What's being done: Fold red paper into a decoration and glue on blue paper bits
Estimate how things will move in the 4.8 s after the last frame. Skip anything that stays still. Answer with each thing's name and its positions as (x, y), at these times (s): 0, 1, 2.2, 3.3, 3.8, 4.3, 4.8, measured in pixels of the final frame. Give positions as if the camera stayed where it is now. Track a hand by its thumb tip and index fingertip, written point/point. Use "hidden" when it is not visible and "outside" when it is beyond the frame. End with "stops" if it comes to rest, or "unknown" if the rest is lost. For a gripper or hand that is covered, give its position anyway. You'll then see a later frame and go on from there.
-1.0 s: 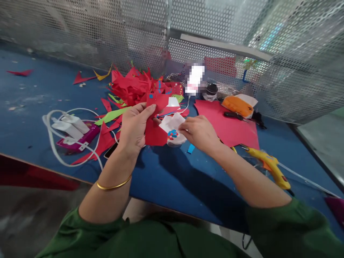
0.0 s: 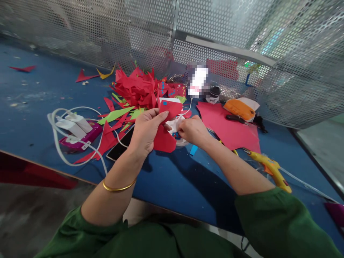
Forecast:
red paper cutout: (166, 126) (222, 140) (212, 165) stops
small blue paper dot: hidden hidden (231, 158) (227, 160) (225, 162) (219, 160) (223, 158)
white paper bowl liner: (175, 126) (175, 126) (186, 126) (179, 127) (178, 127) (185, 127) (185, 127)
left hand: (172, 113)/(169, 115) (217, 142)/(215, 140) (189, 142)/(186, 146) (168, 119)/(162, 117) (169, 118)/(166, 117) (169, 133)/(170, 134) (189, 134)/(188, 133)
right hand: (182, 129)/(181, 135) (247, 149)/(243, 149) (233, 158)/(229, 158) (230, 160)/(225, 162) (228, 161)/(223, 163) (222, 159)/(218, 162) (225, 156)/(222, 160)

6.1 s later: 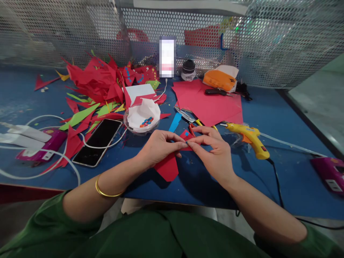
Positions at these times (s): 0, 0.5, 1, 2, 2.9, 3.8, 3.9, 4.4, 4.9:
small blue paper dot: (187, 143) (188, 143) (194, 140) (189, 143) (189, 145) (189, 146) (189, 146) (191, 144) (188, 143)
left hand: (187, 145)/(187, 146) (188, 145)/(186, 146) (190, 145)/(185, 146) (188, 147)/(187, 149) (190, 147)/(186, 151) (189, 147)/(185, 153) (189, 147)/(184, 153) (189, 143)/(186, 150) (187, 145)/(184, 153)
right hand: (190, 141)/(188, 144) (193, 139)/(193, 141) (196, 138)/(196, 142) (191, 142)/(194, 146) (192, 140)/(195, 136) (190, 145)/(193, 140) (190, 145)/(193, 140) (191, 142)/(194, 138) (188, 144)/(190, 139)

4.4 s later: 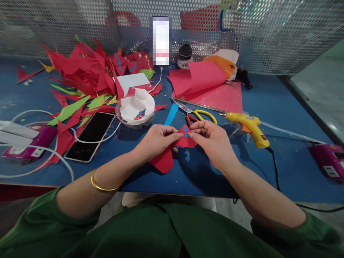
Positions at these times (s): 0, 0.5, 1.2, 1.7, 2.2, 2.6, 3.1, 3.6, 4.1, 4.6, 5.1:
red paper cutout: (172, 148) (169, 149) (164, 151) stops
left hand: (185, 134)/(182, 142) (183, 137)/(180, 144) (118, 119)/(118, 110) (112, 115)/(118, 110) (111, 108)/(111, 104) (116, 110)/(116, 105) (116, 105)/(119, 108) (113, 95)/(116, 95) (114, 96)/(119, 96) (126, 117)/(132, 118) (128, 118)/(131, 119)
right hand: (188, 133)/(190, 129) (184, 135)/(187, 131) (177, 120)/(177, 114) (134, 123)/(138, 126) (135, 93)/(145, 90) (143, 96)/(145, 98) (141, 97)/(144, 102) (142, 96)/(143, 95) (138, 98)/(142, 96) (138, 115)/(142, 112) (135, 119)/(140, 116)

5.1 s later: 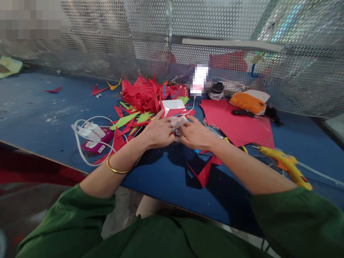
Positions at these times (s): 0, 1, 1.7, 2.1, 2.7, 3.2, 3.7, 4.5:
red paper cutout: (206, 169) (210, 166) (215, 155) (215, 150) (209, 149) stops
yellow glue gun: (286, 162) (286, 162) (295, 160) outside (315, 132) (270, 158) (266, 157) (262, 156)
small blue paper dot: hidden hidden (228, 143) (227, 133) (220, 134) (218, 131) stops
long translucent glue stick: (321, 174) (321, 174) outside outside outside outside outside outside
left hand: (173, 134)/(172, 134) (215, 157)/(205, 152) (222, 149)/(218, 149) (222, 142)/(217, 142) (217, 142)/(213, 143) (216, 140)/(213, 143) stops
right hand: (179, 135)/(180, 133) (271, 151)/(263, 146) (299, 167)/(290, 171) (333, 186)/(310, 178) (298, 146)/(295, 139) (252, 165)/(249, 165) (252, 162)/(247, 158) (250, 162)/(245, 160)

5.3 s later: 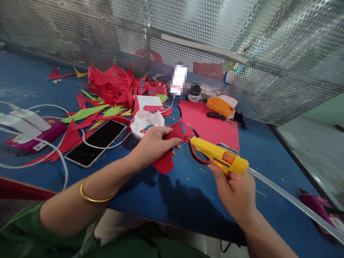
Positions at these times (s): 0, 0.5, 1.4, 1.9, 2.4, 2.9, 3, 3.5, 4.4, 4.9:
red paper cutout: (170, 147) (170, 147) (176, 146) (185, 180) stops
yellow glue gun: (221, 157) (222, 157) (215, 147) (217, 145) (216, 144) (196, 141) (195, 138) (199, 145) stops
long translucent glue stick: (296, 201) (296, 201) (304, 206) (309, 216) (303, 207) (272, 193) (264, 184) (284, 204) (279, 197) (278, 198)
left hand: (182, 140)/(178, 145) (182, 140)/(179, 145) (183, 145)/(179, 145) (187, 141)/(188, 138) (215, 165)/(201, 157) (210, 164)/(207, 155) (207, 161)/(205, 153) (209, 167)/(206, 160) stops
right hand: (210, 163)/(209, 160) (210, 164)/(209, 160) (213, 156)/(207, 155) (217, 153)/(215, 144) (219, 154)/(213, 148) (204, 164)/(199, 151) (210, 169)/(212, 155) (231, 162)/(226, 155) (228, 160)/(226, 157) (229, 160)/(226, 158)

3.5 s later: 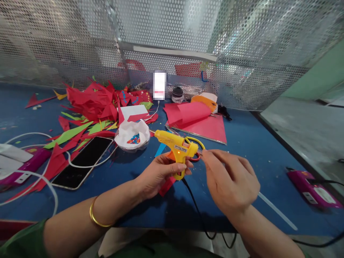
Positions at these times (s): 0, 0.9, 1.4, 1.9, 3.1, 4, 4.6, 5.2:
red paper cutout: (167, 184) (167, 184) (167, 184) (167, 184) (178, 164) (170, 163) (165, 161) (169, 158)
yellow glue gun: (178, 148) (179, 149) (179, 149) (176, 146) (206, 141) (204, 148) (202, 147) (207, 144)
long translucent glue stick: (253, 188) (248, 183) (248, 185) (255, 184) (280, 176) (288, 187) (283, 189) (289, 195)
left hand: (188, 167)/(188, 160) (190, 170)/(189, 164) (189, 168)/(189, 162) (186, 163)/(187, 157) (187, 187)/(181, 183) (169, 176)/(170, 175) (165, 172)/(167, 173) (166, 158)/(171, 158)

